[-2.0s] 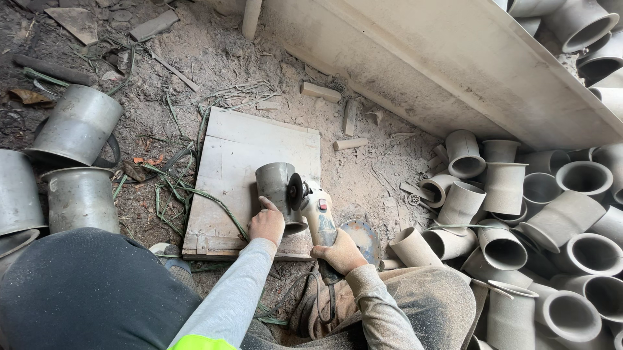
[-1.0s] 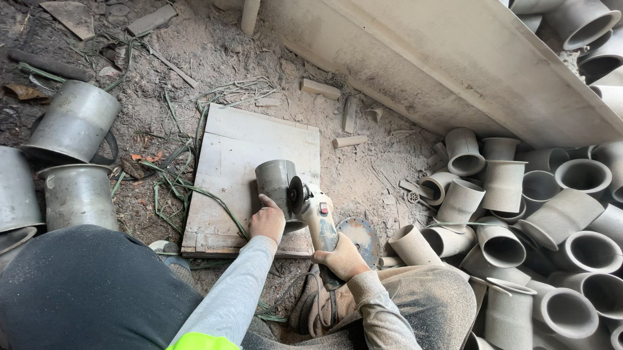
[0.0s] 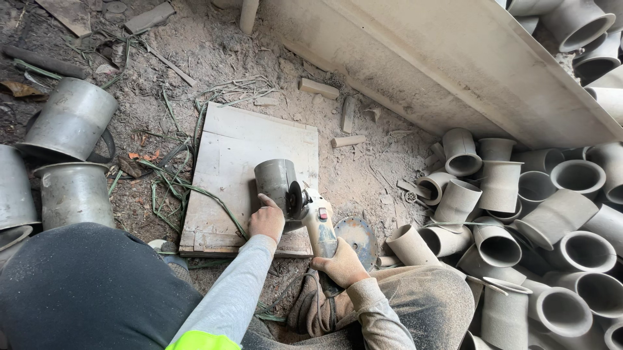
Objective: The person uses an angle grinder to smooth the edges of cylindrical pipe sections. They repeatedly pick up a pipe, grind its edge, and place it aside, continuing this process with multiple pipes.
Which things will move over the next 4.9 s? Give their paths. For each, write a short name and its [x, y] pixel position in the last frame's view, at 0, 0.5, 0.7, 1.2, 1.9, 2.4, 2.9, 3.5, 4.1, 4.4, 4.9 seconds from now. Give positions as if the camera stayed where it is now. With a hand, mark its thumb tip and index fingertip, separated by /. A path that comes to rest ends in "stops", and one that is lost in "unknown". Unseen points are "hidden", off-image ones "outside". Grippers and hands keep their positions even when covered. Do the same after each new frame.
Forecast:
angle grinder: [317, 223] [319, 224] [320, 225] [321, 226] [369, 254] [397, 235] [398, 231] [399, 234] [350, 223] [346, 223] [341, 222]
gray flanged pipe section: [276, 189] [278, 188] [279, 189] [281, 188] [402, 151] hidden hidden hidden hidden hidden hidden
rusty blue circular saw blade: [354, 240] [354, 240] [354, 240] [354, 240] [354, 240] [354, 240] [352, 241] [334, 189] [301, 177] stops
left hand: [271, 213]/[257, 192] [271, 212]/[258, 192] [271, 212]/[258, 193] [273, 211]/[261, 191] [388, 134]/[384, 126] [316, 240]/[314, 237] [340, 254]/[322, 245] [301, 179]/[301, 169] [264, 159]/[261, 158] stops
right hand: [314, 262]/[329, 246] [314, 264]/[329, 249] [315, 264]/[330, 250] [318, 266]/[329, 253] [355, 269]/[353, 268] [380, 253]/[378, 251] [381, 247]/[381, 248] [380, 252]/[386, 247] [341, 263]/[359, 249] [340, 264]/[358, 247] [339, 264]/[357, 244]

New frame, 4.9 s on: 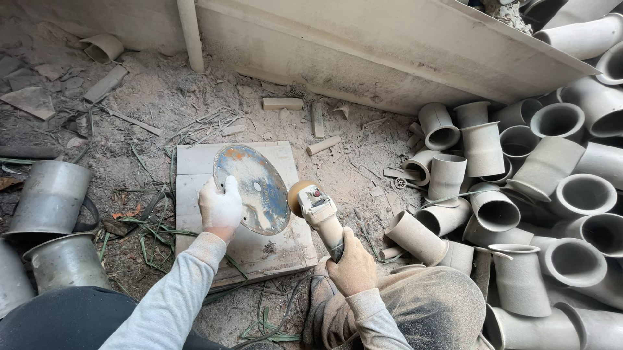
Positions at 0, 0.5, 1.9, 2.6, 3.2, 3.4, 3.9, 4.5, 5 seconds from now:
angle grinder: [322, 217] [321, 218] [315, 220] [314, 220] [386, 220] [406, 223] [408, 215] [323, 208] [311, 204]
rusty blue circular saw blade: [251, 190] [251, 190] [248, 191] [248, 191] [294, 222] [333, 244] [353, 242] [360, 235] [360, 235]
gray flanged pipe section: [14, 326] [14, 326] [14, 326] [14, 326] [14, 326] [14, 326] [14, 326] [14, 326] [52, 293]
left hand: [230, 177]/[230, 176] [230, 178]/[231, 178] [228, 179]/[229, 182] [228, 179]/[229, 183] [284, 219]/[285, 214] [325, 244]/[327, 240] [348, 240]/[353, 250] [338, 229]/[332, 224] [128, 271]/[105, 279]
right hand: [331, 258]/[343, 233] [330, 259]/[343, 232] [329, 261]/[338, 236] [329, 261]/[339, 238] [375, 243]/[373, 240] [398, 244]/[387, 242] [397, 242]/[384, 239] [316, 250]/[325, 234] [303, 239]/[307, 232]

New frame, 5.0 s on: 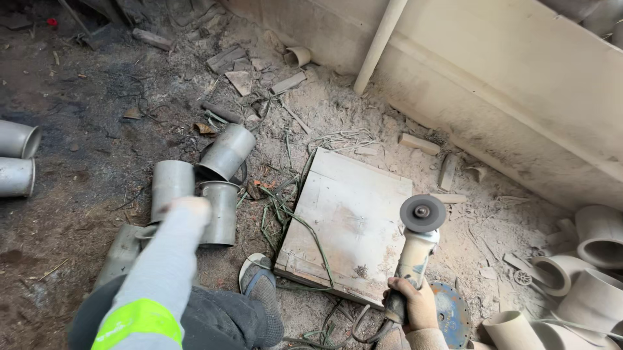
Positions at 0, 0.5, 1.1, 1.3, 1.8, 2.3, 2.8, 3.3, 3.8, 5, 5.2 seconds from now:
angle grinder: [416, 253] [421, 251] [441, 271] [438, 272] [407, 250] [394, 222] [390, 219] [390, 217] [389, 218] [389, 223] [389, 224]
gray flanged pipe section: [204, 218] [243, 205] [346, 247] [345, 252] [357, 241] [358, 236] stops
left hand: [243, 227]/[227, 225] [249, 212]/[247, 211] [345, 292]/[341, 279] [327, 292]/[317, 279] [336, 260]/[337, 227] [341, 253]/[339, 225] stops
right hand: [394, 281]/[399, 277] [398, 278]/[403, 277] [416, 299]/[422, 297] [412, 300]/[420, 297] [388, 282]/[403, 278] [380, 250]/[396, 246] [377, 246]/[396, 242] [378, 244]/[393, 240] [378, 245]/[394, 240] [377, 253]/[397, 246] [378, 254]/[398, 247]

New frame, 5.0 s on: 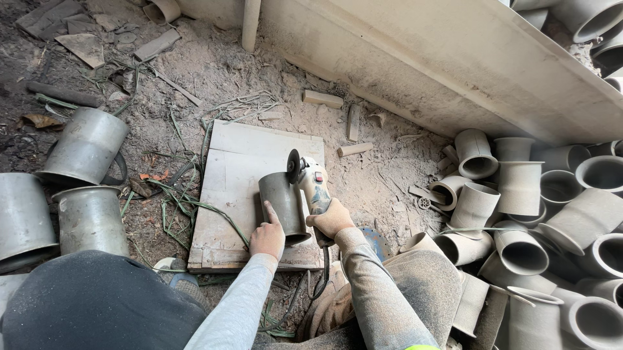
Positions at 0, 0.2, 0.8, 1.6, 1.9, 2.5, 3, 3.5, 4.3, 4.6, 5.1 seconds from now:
angle grinder: [313, 189] [313, 190] [314, 191] [315, 196] [315, 197] [317, 202] [319, 205] [320, 208] [321, 212] [321, 214] [323, 218]
right hand: [309, 222]/[325, 209] [309, 223]/[326, 209] [310, 225]/[327, 211] [312, 231]/[328, 217] [311, 233]/[330, 219] [313, 238]/[331, 222] [315, 242]/[334, 226] [315, 246]/[335, 227] [318, 253]/[337, 234] [318, 254]/[338, 237] [319, 257]/[339, 239]

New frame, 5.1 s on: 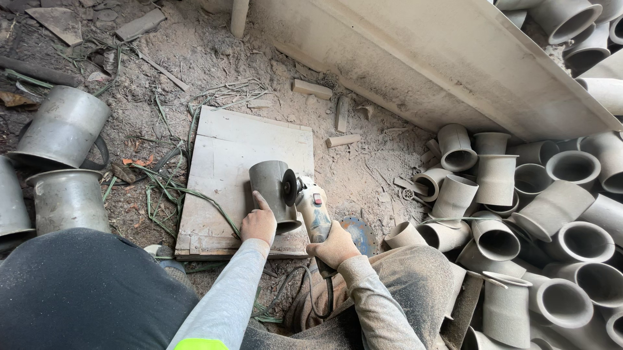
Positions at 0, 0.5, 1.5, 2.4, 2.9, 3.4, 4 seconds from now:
angle grinder: [312, 210] [314, 213] [315, 221] [317, 228] [317, 235] [359, 228] [353, 220]
gray flanged pipe section: [274, 195] [273, 195] [272, 193] [273, 192] [274, 193] [281, 234] hidden
left hand: [264, 214]/[251, 190] [265, 214]/[251, 190] [264, 213]/[251, 189] [265, 212]/[251, 190] [263, 212]/[252, 190] [275, 215]/[275, 207] [339, 18]/[336, 3]
right hand: [309, 249]/[328, 231] [310, 253]/[329, 235] [312, 262]/[330, 244] [314, 269]/[333, 252] [317, 272]/[331, 256] [345, 254]/[348, 253] [342, 249]/[344, 248]

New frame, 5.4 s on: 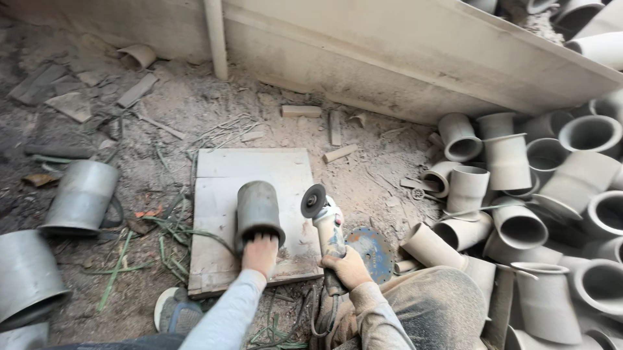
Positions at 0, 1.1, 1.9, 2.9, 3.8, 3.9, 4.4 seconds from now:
angle grinder: [327, 229] [298, 191] [294, 190] [294, 192] [295, 195] stops
gray flanged pipe section: [259, 214] [275, 222] stops
left hand: [271, 246]/[271, 245] [264, 245]/[250, 220] stops
right hand: [322, 261]/[329, 256] [294, 223]/[312, 211] [292, 220]/[310, 207] [293, 225]/[311, 209] [295, 229]/[313, 211] stops

